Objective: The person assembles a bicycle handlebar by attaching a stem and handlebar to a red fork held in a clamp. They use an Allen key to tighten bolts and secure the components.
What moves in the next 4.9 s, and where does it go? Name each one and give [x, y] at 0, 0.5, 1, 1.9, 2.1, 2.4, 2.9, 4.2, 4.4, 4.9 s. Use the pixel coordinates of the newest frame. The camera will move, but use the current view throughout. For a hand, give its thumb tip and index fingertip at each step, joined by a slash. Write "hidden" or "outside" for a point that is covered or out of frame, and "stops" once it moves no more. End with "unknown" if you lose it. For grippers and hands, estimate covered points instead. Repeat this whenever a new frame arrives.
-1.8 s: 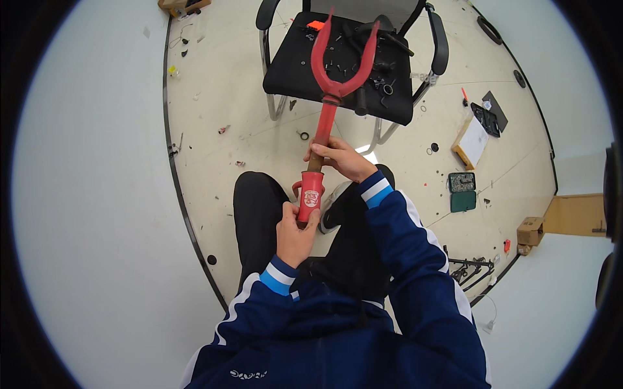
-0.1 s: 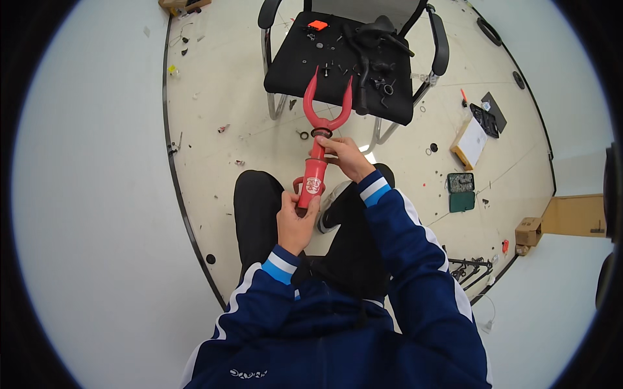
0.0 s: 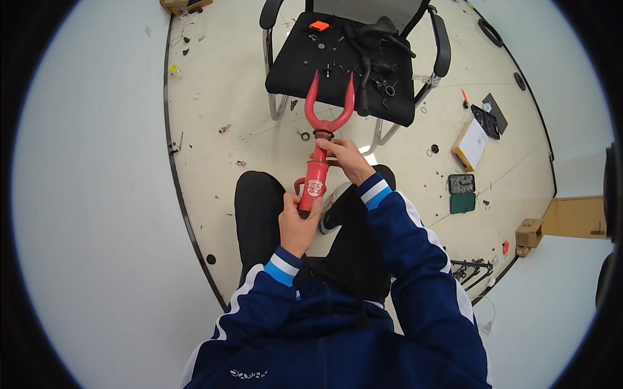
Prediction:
red bicycle fork: [326, 124] [312, 127] [318, 138] [328, 114] stops
red bicycle frame with white logo: [313, 186] [310, 170] [317, 170] [327, 141] stops
black handlebar stem: [385, 68] [385, 68] [385, 68] [385, 68] [385, 68] [385, 68] [385, 68] [388, 69] [387, 70] [369, 140]
left hand: [318, 197]/[303, 203] [319, 183]/[304, 191] [324, 183]/[309, 190] [334, 153]/[316, 163] [335, 154]/[317, 165] [330, 151]/[318, 163] [324, 166]/[329, 176] [319, 197]/[313, 200] [321, 192]/[315, 197] [305, 174]/[311, 178]
right hand: [318, 140]/[317, 149] [326, 120]/[319, 135] [318, 131]/[314, 136] [329, 115]/[324, 116] [334, 118]/[324, 119] [335, 118]/[324, 120] [345, 146]/[340, 147] [389, 79]/[399, 68] [389, 76]/[395, 66] [377, 157]/[377, 141]

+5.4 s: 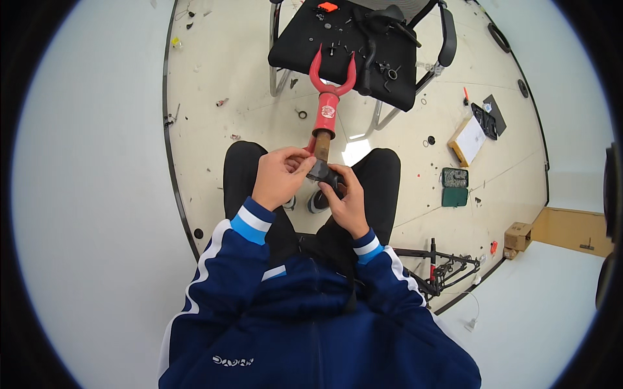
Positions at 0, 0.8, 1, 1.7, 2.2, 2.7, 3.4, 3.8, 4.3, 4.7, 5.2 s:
black handlebar stem: [324, 173] [331, 174] [329, 173] [325, 164] [326, 164] [323, 147] [324, 146] [325, 144] [326, 136] [324, 141] [324, 141]
left hand: [312, 160]/[308, 157] [320, 159]/[316, 153] [318, 160]/[313, 152] [318, 169]/[314, 148] [317, 166]/[316, 146] [309, 166]/[307, 155] [309, 160]/[309, 151] [308, 156]/[309, 148] [309, 148]/[309, 141] [297, 162]/[296, 158] [316, 192]/[312, 186]
right hand: [321, 186]/[328, 167] [320, 183]/[325, 164] [322, 184]/[328, 163] [325, 172]/[326, 159] [329, 173]/[319, 175] [338, 173]/[331, 156] [328, 166]/[327, 159] [331, 161]/[327, 156] [331, 156]/[328, 148] [361, 144]/[359, 139] [386, 90]/[394, 88]

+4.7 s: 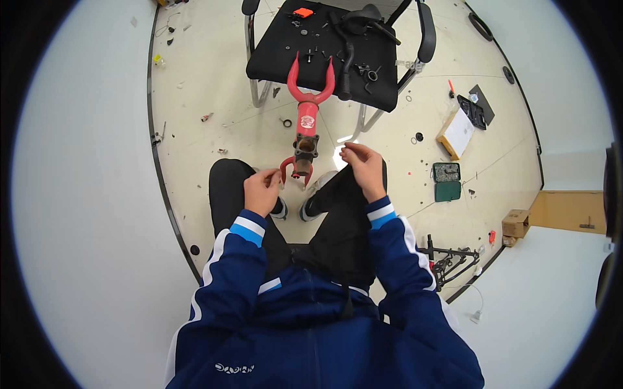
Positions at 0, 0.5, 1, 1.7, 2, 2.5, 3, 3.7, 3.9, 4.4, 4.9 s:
black handlebar: [349, 51] [349, 51] [349, 51] [356, 30] [317, 72] [308, 141] [305, 144] [304, 144] [305, 144] [305, 144] [310, 141]
left hand: [283, 174]/[282, 170] [305, 202]/[301, 197] [309, 199]/[304, 197] [305, 190]/[300, 186] [226, 148]/[226, 135] [213, 130]/[209, 120] [208, 144]/[209, 138] [237, 140]/[223, 128] [253, 136]/[241, 143] [250, 135]/[239, 146] [312, 158]/[309, 138]
right hand: [345, 150]/[343, 145] [368, 92]/[377, 89] [374, 65]/[383, 60] [359, 71]/[368, 75] [382, 145]/[387, 135] [372, 191]/[371, 173] [369, 182]/[366, 168] [356, 167]/[357, 145] [355, 164]/[361, 155] [354, 162]/[363, 155] [369, 102]/[373, 97]

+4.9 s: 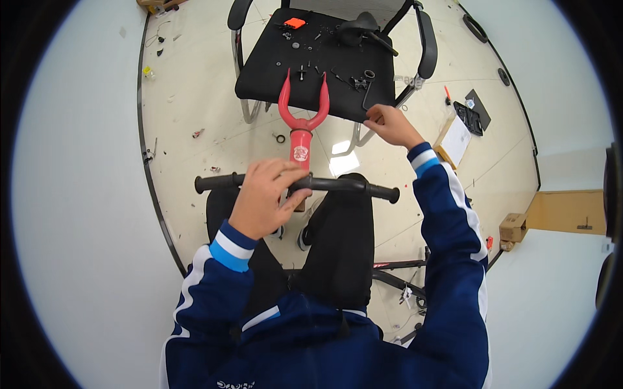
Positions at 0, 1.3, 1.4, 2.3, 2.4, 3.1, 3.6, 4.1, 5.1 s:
black stem faceplate: [358, 84] [305, 175] [302, 175] [298, 178] [298, 179] [304, 179] [304, 180] [302, 181] [305, 191]
left hand: [306, 194]/[303, 173] [291, 196]/[294, 163] [290, 194]/[294, 163] [285, 194]/[289, 167] [285, 194]/[289, 167] [292, 193]/[294, 167] [295, 195]/[296, 166] [295, 192]/[301, 164] [307, 205]/[309, 175]
right hand: [365, 122]/[369, 115] [312, 187]/[307, 162] [309, 188]/[306, 164] [304, 192]/[297, 166] [304, 191]/[297, 166] [311, 197]/[302, 166] [309, 197]/[304, 161] [309, 199]/[304, 161] [342, 85]/[342, 82]

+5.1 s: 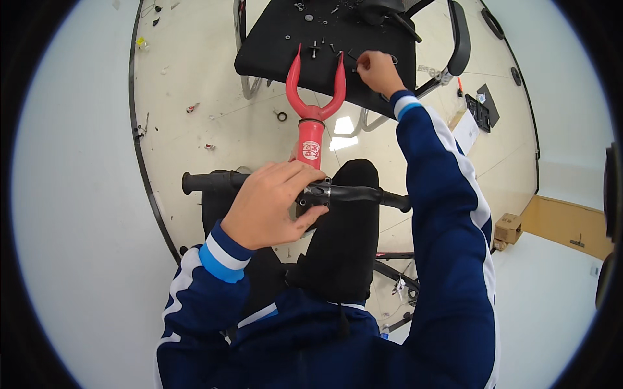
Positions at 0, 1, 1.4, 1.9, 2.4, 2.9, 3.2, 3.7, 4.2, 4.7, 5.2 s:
black handlebar: [311, 193] [311, 189] [313, 183] [313, 180] [312, 179] [311, 186] [312, 188] [304, 189] [312, 186] stops
black stem faceplate: [315, 194] [315, 189] [318, 184] [317, 182] [317, 181] [317, 189] [322, 190] [322, 193] [319, 189] stops
small stem bolt: [355, 67] [349, 132] [332, 184] [321, 185] [328, 185] [324, 185] [332, 181] stops
small stem bolt: hidden hidden hidden hidden hidden [342, 55] [342, 55] [337, 45] [312, 165] [311, 170] [311, 173]
left hand: [318, 211]/[323, 178] [311, 192]/[315, 162] [314, 181]/[315, 166] [322, 193]/[318, 168] [322, 191]/[319, 168] [320, 202]/[319, 173] [322, 204]/[323, 176] [297, 211]/[293, 178] [312, 203]/[306, 175] [307, 196]/[302, 174] [311, 184]/[304, 166]
right hand: [360, 67]/[360, 64] [362, 121]/[361, 114] [340, 169]/[333, 163] [326, 166]/[340, 163] [337, 170]/[330, 161] [334, 180]/[329, 167] [334, 138]/[348, 136] [342, 48]/[341, 45] [323, 163]/[322, 153] [323, 167]/[317, 162] [325, 122]/[336, 120]

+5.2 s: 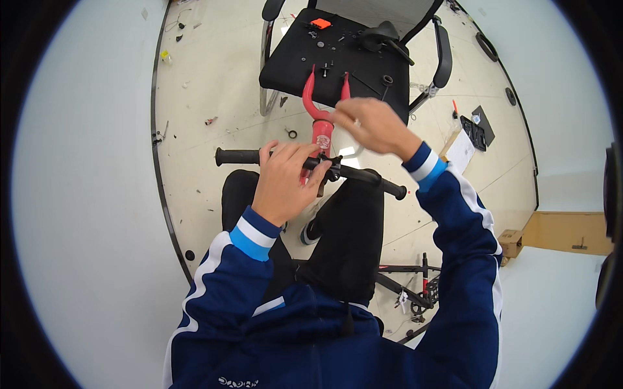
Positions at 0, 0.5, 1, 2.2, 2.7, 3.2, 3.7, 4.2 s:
small stem bolt: hidden hidden [336, 70] [338, 171] [339, 175] hidden hidden hidden
left hand: [323, 166]/[318, 151] [330, 163]/[318, 161] [326, 169]/[324, 156] [320, 175]/[332, 156] [331, 179]/[334, 158] [343, 179]/[336, 173] [341, 175]/[333, 176] [338, 181]/[337, 174]
right hand: [335, 118]/[344, 120] [347, 78]/[355, 72] [340, 72]/[337, 69] [347, 177]/[343, 170] [347, 178]/[357, 176] [368, 170]/[369, 165] [341, 161]/[341, 155] [335, 165]/[330, 158]

